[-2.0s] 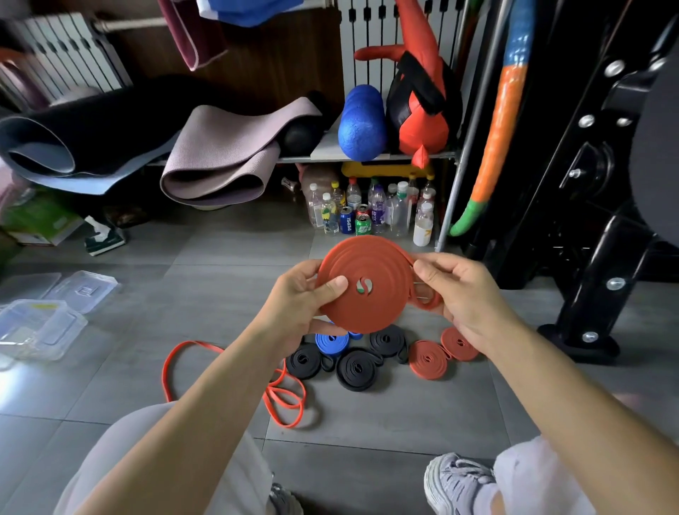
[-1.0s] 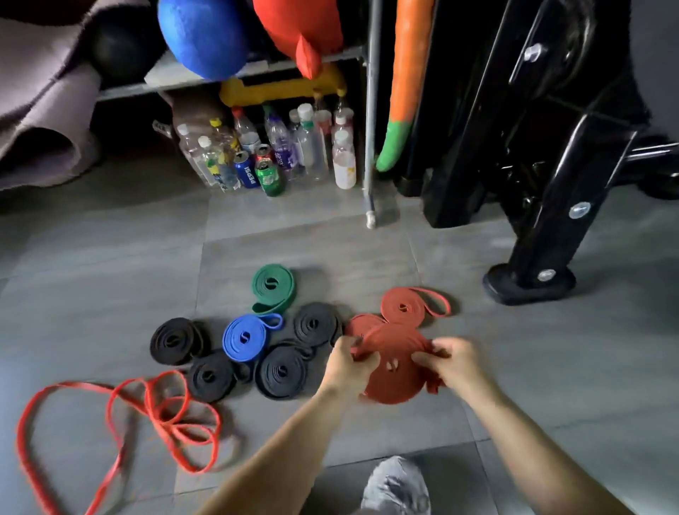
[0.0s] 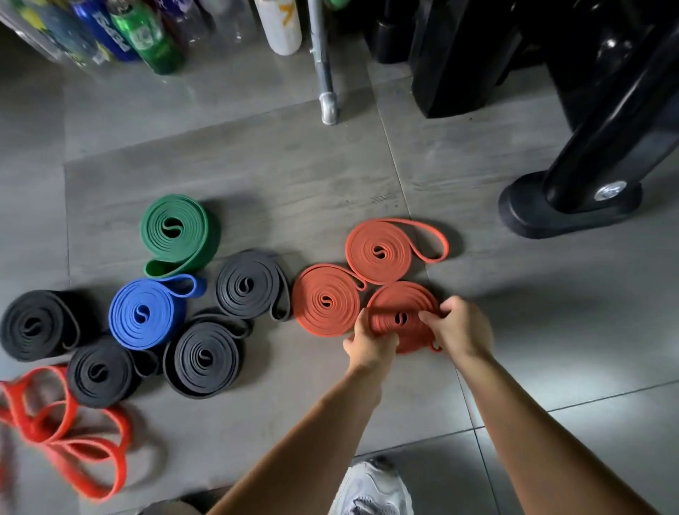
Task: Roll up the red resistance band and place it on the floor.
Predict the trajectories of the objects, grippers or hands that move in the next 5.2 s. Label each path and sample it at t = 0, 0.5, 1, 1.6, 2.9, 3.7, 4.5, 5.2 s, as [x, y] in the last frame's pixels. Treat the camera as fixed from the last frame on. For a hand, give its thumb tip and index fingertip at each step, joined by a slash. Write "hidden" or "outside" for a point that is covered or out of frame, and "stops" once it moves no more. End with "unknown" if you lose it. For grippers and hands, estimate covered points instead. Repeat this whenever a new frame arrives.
bright red resistance band: [58, 430] [58, 430] [58, 430] outside hidden hidden hidden hidden
left hand: [388, 336]/[373, 305] [366, 339]/[371, 332] [170, 426]/[175, 410] [96, 497]/[92, 500] unknown
right hand: [420, 310]/[439, 308] [424, 313]/[453, 296] [273, 396]/[279, 360] [221, 422]/[220, 398] unknown

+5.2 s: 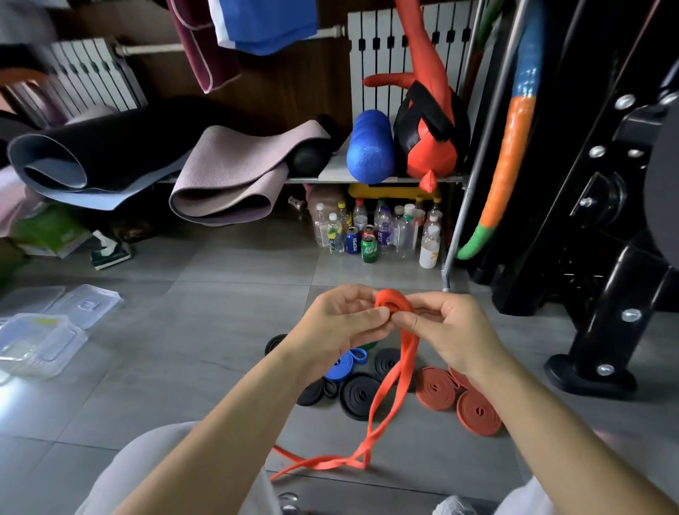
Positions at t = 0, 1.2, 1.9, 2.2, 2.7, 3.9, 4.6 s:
bright red resistance band: [399, 372] [395, 356] [394, 118] [393, 95] [428, 226] [415, 281] [417, 310]
left hand: [391, 313]/[391, 302] [387, 296]/[395, 285] outside outside [409, 132]/[398, 122] [394, 267]/[407, 249] [401, 291]/[407, 281]
right hand: [385, 318]/[388, 307] [396, 315]/[394, 301] outside outside [395, 153]/[385, 142] [399, 273]/[398, 258] [408, 305]/[402, 297]

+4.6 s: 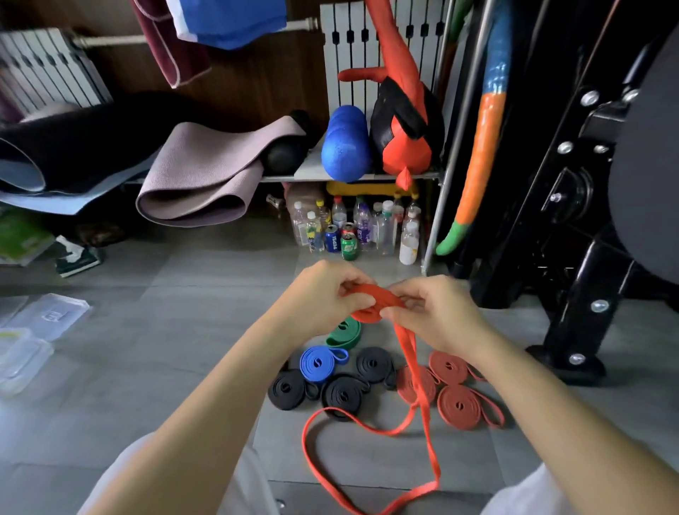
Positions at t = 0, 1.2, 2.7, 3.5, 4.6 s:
bright red resistance band: [387, 316] outside [362, 133] [366, 283] [367, 286]
left hand: [371, 297]/[377, 287] outside [348, 120]/[356, 99] [362, 285]/[369, 268] [362, 285]/[367, 270]
right hand: [379, 312]/[371, 306] outside [354, 114]/[346, 105] [362, 290]/[359, 282] [374, 298]/[369, 289]

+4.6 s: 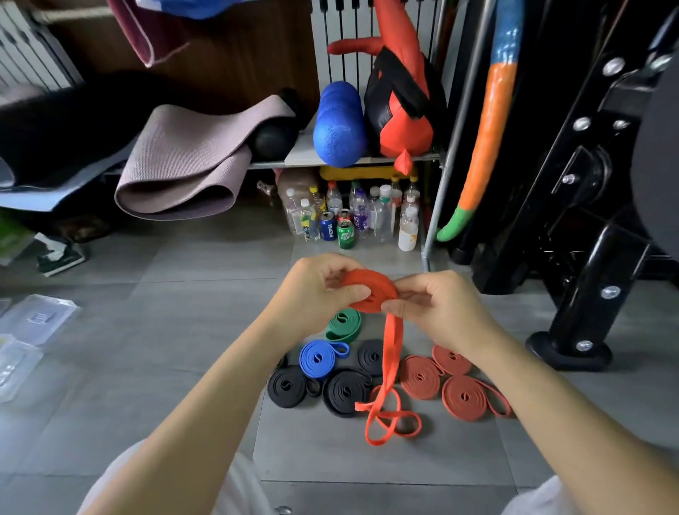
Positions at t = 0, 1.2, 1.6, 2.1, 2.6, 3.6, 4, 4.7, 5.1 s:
bright red resistance band: [371, 294] [385, 292] [386, 289] [380, 312] [344, 277] [183, 192] [243, 229] [358, 306] [353, 297]
left hand: [365, 292]/[371, 276] [379, 293]/[383, 279] [382, 291]/[380, 270] [391, 309]/[395, 307] [349, 269]/[357, 256] [179, 167]/[177, 159] [240, 218]/[241, 203] [365, 296]/[376, 285] [353, 282]/[354, 270]
right hand: [379, 307]/[374, 298] [392, 307]/[390, 293] [398, 300]/[393, 284] [383, 317]/[381, 308] [409, 298]/[408, 295] [456, 337]/[465, 330] [458, 365]/[461, 362] [383, 326]/[377, 310] [367, 313]/[370, 292]

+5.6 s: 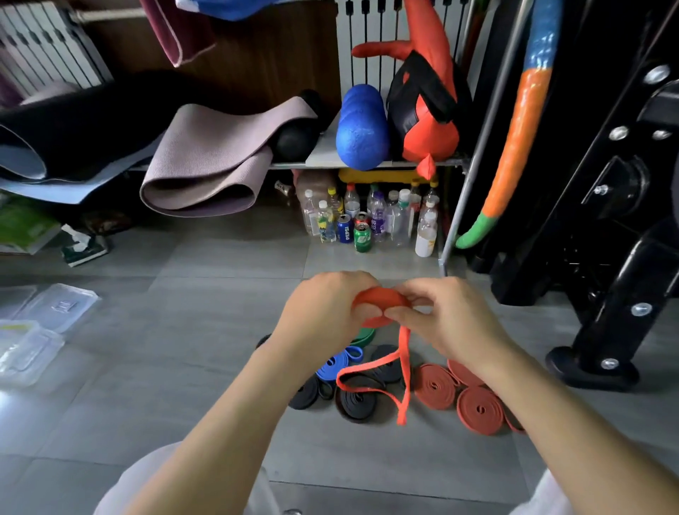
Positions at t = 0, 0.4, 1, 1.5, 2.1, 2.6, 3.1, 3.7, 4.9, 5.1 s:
bright red resistance band: [379, 306] [377, 282] [380, 294] [393, 315] [387, 311] [397, 334] [406, 315] [366, 320] [210, 293] [257, 306]
left hand: [377, 303]/[383, 290] [366, 281]/[369, 266] [359, 287]/[369, 268] [398, 315]/[400, 278] [386, 300]/[393, 281] [401, 323]/[408, 314] [389, 305]/[397, 292] [369, 311]/[375, 304] [199, 284]/[205, 274] [257, 304]/[264, 295]
right hand: [383, 310]/[379, 297] [393, 294]/[396, 276] [402, 309]/[407, 289] [403, 323]/[397, 309] [406, 323]/[406, 301] [403, 334]/[402, 321] [420, 326]/[422, 308] [413, 331]/[415, 325] [548, 395]/[549, 407] [528, 429]/[546, 441]

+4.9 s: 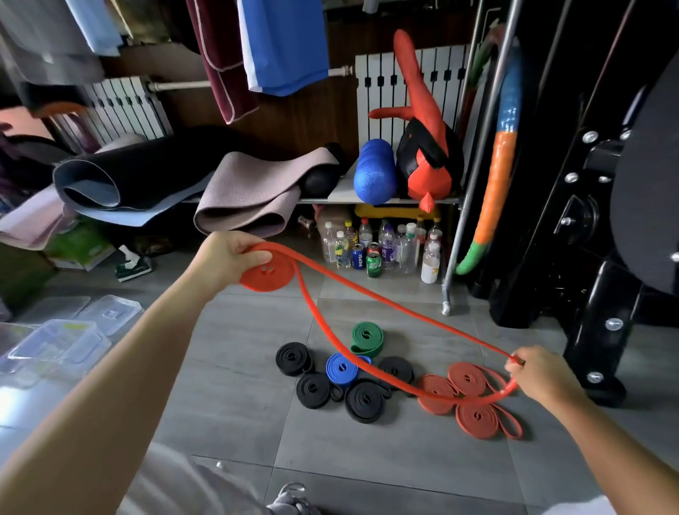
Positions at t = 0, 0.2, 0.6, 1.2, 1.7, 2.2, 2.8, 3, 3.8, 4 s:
bright red resistance band: [268, 269] [298, 280] [373, 334] [380, 317] [381, 325] [363, 297] [376, 327] [380, 314] [390, 338] [392, 325]
left hand: [266, 258]/[272, 250] [302, 271]/[306, 265] [381, 323]/[379, 316] [369, 308]/[371, 301] [375, 318]/[372, 307] [349, 303]/[354, 292] [375, 319]/[377, 310] [372, 305]/[376, 292] [391, 325]/[395, 317] [384, 310]/[391, 304]
right hand: [511, 365]/[512, 374] [496, 391]/[508, 399] [409, 362]/[413, 346] [397, 329]/[400, 315] [390, 324]/[386, 307] [388, 311]/[390, 295] [387, 325]/[384, 309] [405, 328]/[405, 304] [402, 331]/[399, 316] [418, 330]/[416, 309]

